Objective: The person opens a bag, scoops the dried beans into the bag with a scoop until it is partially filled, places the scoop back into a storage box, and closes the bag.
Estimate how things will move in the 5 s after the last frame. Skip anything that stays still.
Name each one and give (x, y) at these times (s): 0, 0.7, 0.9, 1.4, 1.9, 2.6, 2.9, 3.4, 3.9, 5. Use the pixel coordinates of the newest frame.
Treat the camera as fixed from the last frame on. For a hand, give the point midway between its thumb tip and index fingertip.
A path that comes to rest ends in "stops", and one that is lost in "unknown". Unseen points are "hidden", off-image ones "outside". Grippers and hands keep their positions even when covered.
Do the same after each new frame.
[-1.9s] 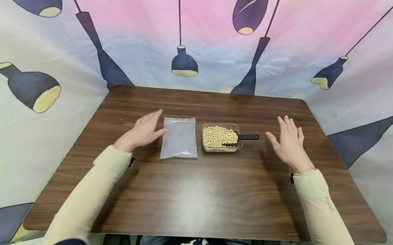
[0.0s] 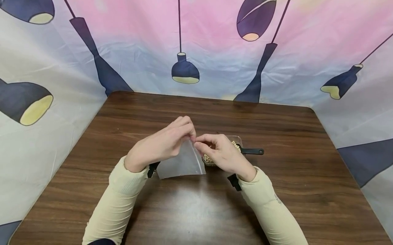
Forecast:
clear plastic zip bag: (182, 161) (186, 159) (186, 160) (188, 155) (189, 137) (196, 139) (195, 138) (201, 142) (183, 141) (183, 143)
left hand: (184, 139) (189, 142) (189, 140) (184, 139) (197, 133) (197, 137) (197, 136) (203, 140) (188, 126) (187, 128)
right hand: (189, 145) (198, 143) (196, 143) (206, 135) (190, 142) (190, 142) (193, 139) (201, 138) (257, 131) (257, 142)

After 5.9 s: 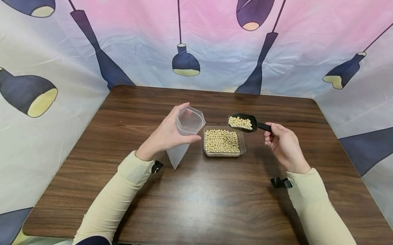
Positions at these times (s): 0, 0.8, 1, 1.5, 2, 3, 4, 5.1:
black plastic scoop: (250, 124) (226, 105) (226, 103) (229, 100) (230, 97) (235, 97) (240, 139) (246, 134)
right hand: (264, 124) (245, 98) (245, 95) (249, 91) (252, 87) (258, 86) (248, 131) (259, 131)

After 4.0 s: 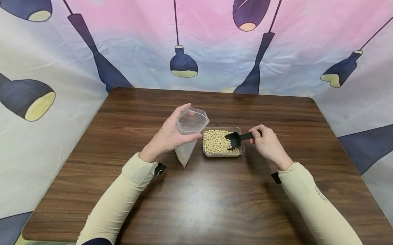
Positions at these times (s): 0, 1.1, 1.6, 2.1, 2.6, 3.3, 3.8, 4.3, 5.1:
black plastic scoop: (238, 139) (244, 134) (250, 112) (231, 97) (230, 93) (234, 90) (235, 88) (239, 86) (240, 82)
right hand: (247, 131) (258, 131) (266, 109) (250, 91) (252, 83) (256, 80) (258, 78) (263, 76) (266, 70)

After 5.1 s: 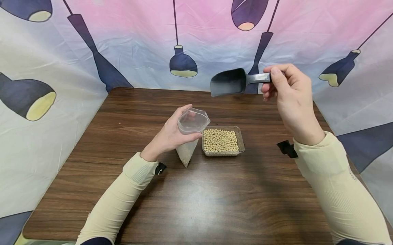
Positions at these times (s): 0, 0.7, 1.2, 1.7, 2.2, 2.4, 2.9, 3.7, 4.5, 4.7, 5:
black plastic scoop: (238, 81) (247, 134) (239, 140) (237, 143) (239, 140) (240, 136) (248, 111) (233, 98) (226, 95) stops
right hand: (264, 69) (253, 123) (248, 132) (248, 137) (252, 136) (254, 133) (264, 109) (252, 92) (247, 86) stops

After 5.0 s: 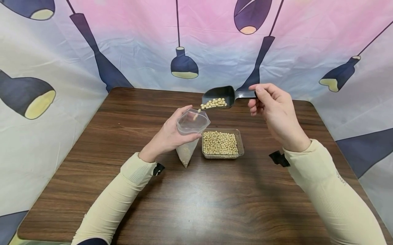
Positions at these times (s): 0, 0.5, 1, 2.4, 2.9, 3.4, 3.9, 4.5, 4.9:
black plastic scoop: (228, 97) (230, 96) (231, 97) (238, 140) (236, 143) (236, 141) (243, 131) (239, 109) (232, 103)
right hand: (248, 88) (252, 87) (252, 88) (245, 132) (246, 136) (247, 134) (256, 126) (255, 104) (251, 96)

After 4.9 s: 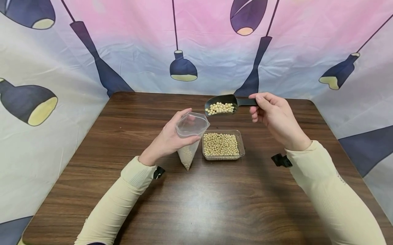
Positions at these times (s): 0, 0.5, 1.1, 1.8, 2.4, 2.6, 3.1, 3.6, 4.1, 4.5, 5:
black plastic scoop: (230, 103) (230, 101) (230, 100) (238, 100) (243, 136) (243, 139) (237, 142) (233, 144) (235, 145) (240, 141) (248, 130)
right hand: (248, 96) (248, 92) (247, 90) (254, 93) (245, 128) (244, 130) (243, 135) (242, 141) (247, 143) (255, 141) (264, 129)

